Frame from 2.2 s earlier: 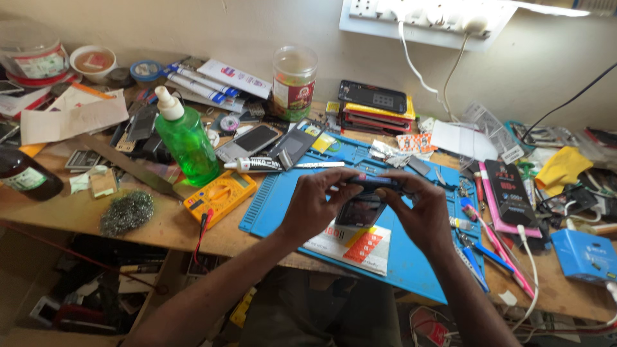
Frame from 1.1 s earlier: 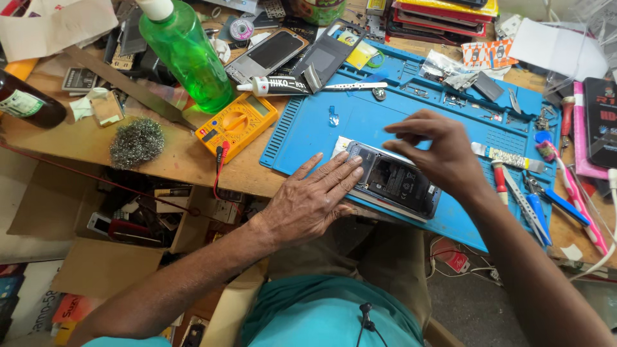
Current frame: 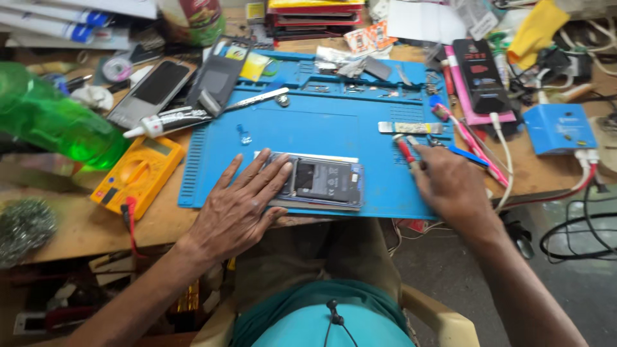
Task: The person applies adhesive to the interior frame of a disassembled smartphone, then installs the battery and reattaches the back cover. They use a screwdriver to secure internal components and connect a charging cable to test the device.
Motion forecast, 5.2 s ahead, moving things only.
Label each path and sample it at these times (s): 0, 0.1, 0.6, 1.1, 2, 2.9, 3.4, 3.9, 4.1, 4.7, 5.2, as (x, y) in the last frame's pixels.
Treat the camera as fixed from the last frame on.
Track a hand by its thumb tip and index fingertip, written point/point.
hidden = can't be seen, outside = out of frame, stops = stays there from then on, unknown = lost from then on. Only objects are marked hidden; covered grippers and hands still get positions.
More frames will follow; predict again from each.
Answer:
smartphone with open back: (316, 180) (316, 180) (316, 180) (316, 180) (316, 180) (316, 180) (316, 180) (313, 172) (309, 166) (351, 149) (347, 172)
red precision screwdriver: (408, 155) (416, 148) (339, 61) (292, 78) (297, 100) (327, 98) (312, 100) (329, 130) stops
small round metal magnet: (282, 99) (282, 99) (282, 99) (276, 99) (285, 122) (291, 120) (286, 124) (292, 124) stops
left hand: (280, 213)/(284, 168) (279, 215)/(283, 169) (279, 196)/(281, 159) (261, 116)/(261, 108) (279, 121)/(281, 120) (279, 123)/(284, 113) (284, 129)/(280, 121) (274, 195)/(284, 155) (280, 183)/(286, 154) (348, 154)/(349, 137) (354, 181)/(355, 166)
right hand: (413, 170)/(415, 147) (418, 162)/(420, 134) (327, 83)/(351, 29) (282, 111)/(286, 95) (291, 130)/(292, 116) (325, 119)/(319, 112) (309, 121)/(312, 120) (336, 199)/(328, 165) (340, 195)/(330, 161) (377, 180)/(368, 174) (392, 222)/(386, 207)

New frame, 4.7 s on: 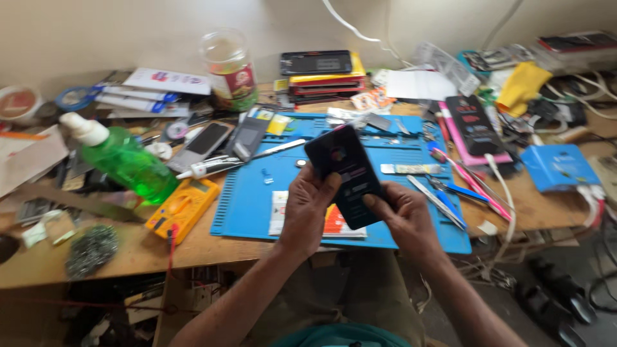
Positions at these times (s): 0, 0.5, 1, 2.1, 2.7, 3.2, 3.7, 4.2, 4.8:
smartphone with open back: (345, 175) (336, 193) (305, 214) (287, 226) (296, 249) (416, 294) (457, 192) (404, 174) (352, 195)
white charging cable: hidden (479, 279) (479, 279) (447, 283) (450, 279) (506, 302) (464, 315) (468, 299) (476, 270)
left hand: (334, 174)/(335, 162) (340, 195)/(340, 183) (333, 237)/(335, 214) (310, 249)/(313, 224) (320, 271)/(323, 250) (439, 311)/(445, 296) (463, 223)/(476, 215) (407, 190)/(414, 187) (352, 210)/(359, 197)
right hand: (365, 198)/(358, 193) (376, 230)/(373, 219) (507, 244)/(503, 238) (457, 266)/(467, 256) (452, 259)/(462, 245) (495, 326)/(484, 329) outside unknown

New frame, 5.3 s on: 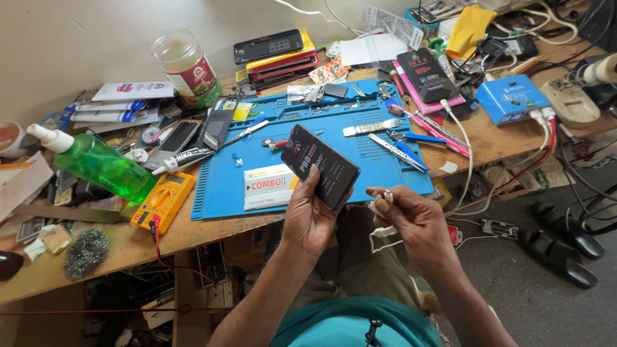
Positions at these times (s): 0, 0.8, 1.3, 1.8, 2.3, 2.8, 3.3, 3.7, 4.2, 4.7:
smartphone with open back: (320, 168) (326, 167) (327, 164) (363, 188) (388, 182) (407, 178) stops
white charging cable: (386, 217) (385, 205) (384, 207) (391, 255) (411, 252) (434, 250) (441, 238) stops
left hand: (311, 170)/(322, 164) (321, 173)/(328, 166) (331, 172)/(334, 162) (367, 200)/(370, 191) (383, 187)/(386, 179) (402, 179)/(404, 175) stops
right hand: (379, 206)/(372, 194) (375, 205)/(374, 196) (375, 207)/(377, 201) (375, 210)/(375, 198) (394, 204)/(395, 195) (412, 198)/(412, 188) stops

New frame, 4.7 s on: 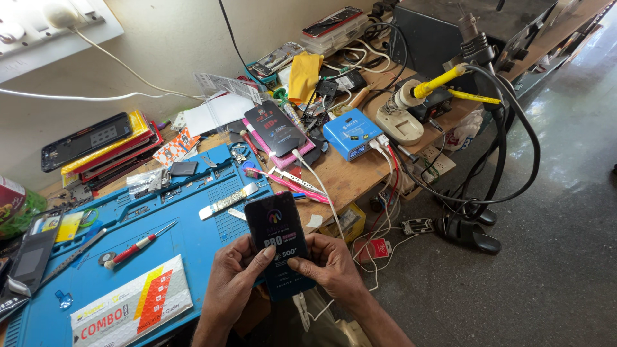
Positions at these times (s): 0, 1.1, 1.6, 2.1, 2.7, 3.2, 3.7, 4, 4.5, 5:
smartphone with open back: (280, 245) (280, 243) (289, 243) (287, 246) (260, 249) (197, 248) (244, 266) (226, 266) (133, 311) (137, 303)
red precision screwdriver: (140, 245) (140, 245) (140, 245) (140, 245) (140, 245) (140, 245) (140, 245) (140, 245) (140, 245) (119, 253)
white charging cable: (316, 314) (306, 316) (314, 322) (312, 324) (309, 327) (260, 319) (296, 334) (296, 334) hidden hidden
left hand: (272, 249)/(278, 244) (270, 248)/(275, 247) (266, 230)/(273, 217) (266, 224)/(268, 217) (271, 279)/(274, 255) (216, 273)/(218, 258) (245, 306)/(250, 286) (211, 318)/(204, 290) outside/(115, 314) (140, 337)/(131, 301)
right hand: (292, 263)/(292, 256) (293, 262)/(290, 250) (300, 260)/(299, 250) (299, 262)/(297, 251) (288, 270)/(294, 239) (263, 299)/(263, 304) (328, 292)/(326, 249) (242, 276)/(238, 250) (173, 321)/(137, 315) (157, 239)/(137, 236)

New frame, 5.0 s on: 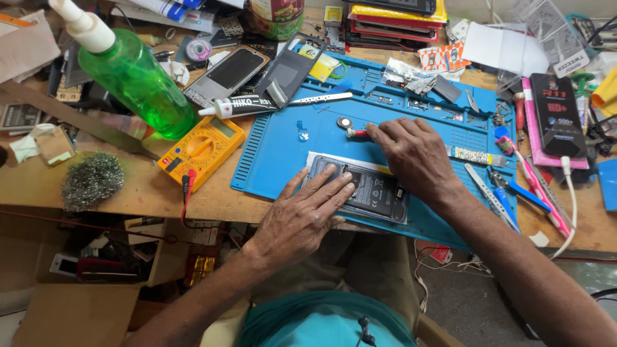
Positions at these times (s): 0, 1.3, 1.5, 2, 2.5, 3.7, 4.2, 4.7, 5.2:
red precision screwdriver: (364, 134) (435, 115) (432, 117) (420, 135) (373, 182) (369, 185) (369, 184) (371, 185) (367, 189)
left hand: (338, 220)/(353, 187) (319, 202)/(327, 182) (319, 203)/(327, 183) (324, 195)/(331, 175) (324, 195)/(330, 177) (331, 205)/(327, 176) (330, 206)/(327, 174) (330, 205)/(326, 174) (329, 198)/(327, 174)
right hand: (390, 143)/(374, 126) (430, 121)/(461, 89) (429, 119)/(459, 89) (414, 139)/(443, 105) (377, 188)/(399, 150) (374, 189)/(394, 154) (373, 188)/(393, 151) (375, 188)/(397, 153) (370, 191)/(389, 158)

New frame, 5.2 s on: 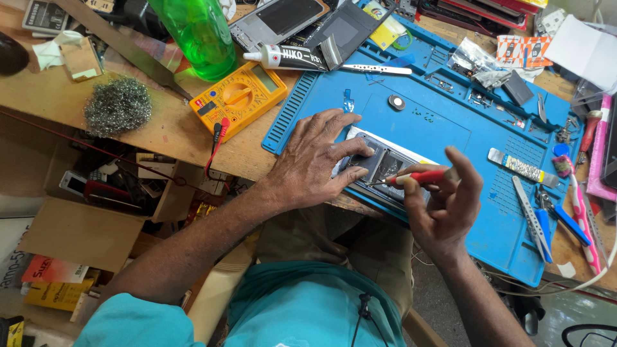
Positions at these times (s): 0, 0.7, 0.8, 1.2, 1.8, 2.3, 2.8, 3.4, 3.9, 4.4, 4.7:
red precision screwdriver: (416, 178) (405, 169) (400, 168) (407, 168) (399, 164) (403, 167) (390, 168) (495, 114) (500, 114) (415, 158) (409, 160)
left hand: (361, 177)/(364, 152) (357, 180)/(372, 151) (359, 178)/(372, 150) (360, 174)/(369, 153) (362, 173)/(371, 151) (361, 172)/(369, 151) (360, 173)/(368, 153) (355, 165)/(366, 139) (350, 147)/(361, 129) (351, 160)/(365, 147) (351, 161)/(365, 147)
right hand: (410, 180)/(447, 148) (386, 176)/(394, 141) (387, 178)/(393, 142) (389, 174)/(401, 141) (388, 178)/(386, 138) (383, 177)/(394, 137) (387, 178)/(391, 139) (483, 113)/(528, 80) (494, 107)/(538, 79) (405, 156)/(443, 125) (397, 160)/(429, 127)

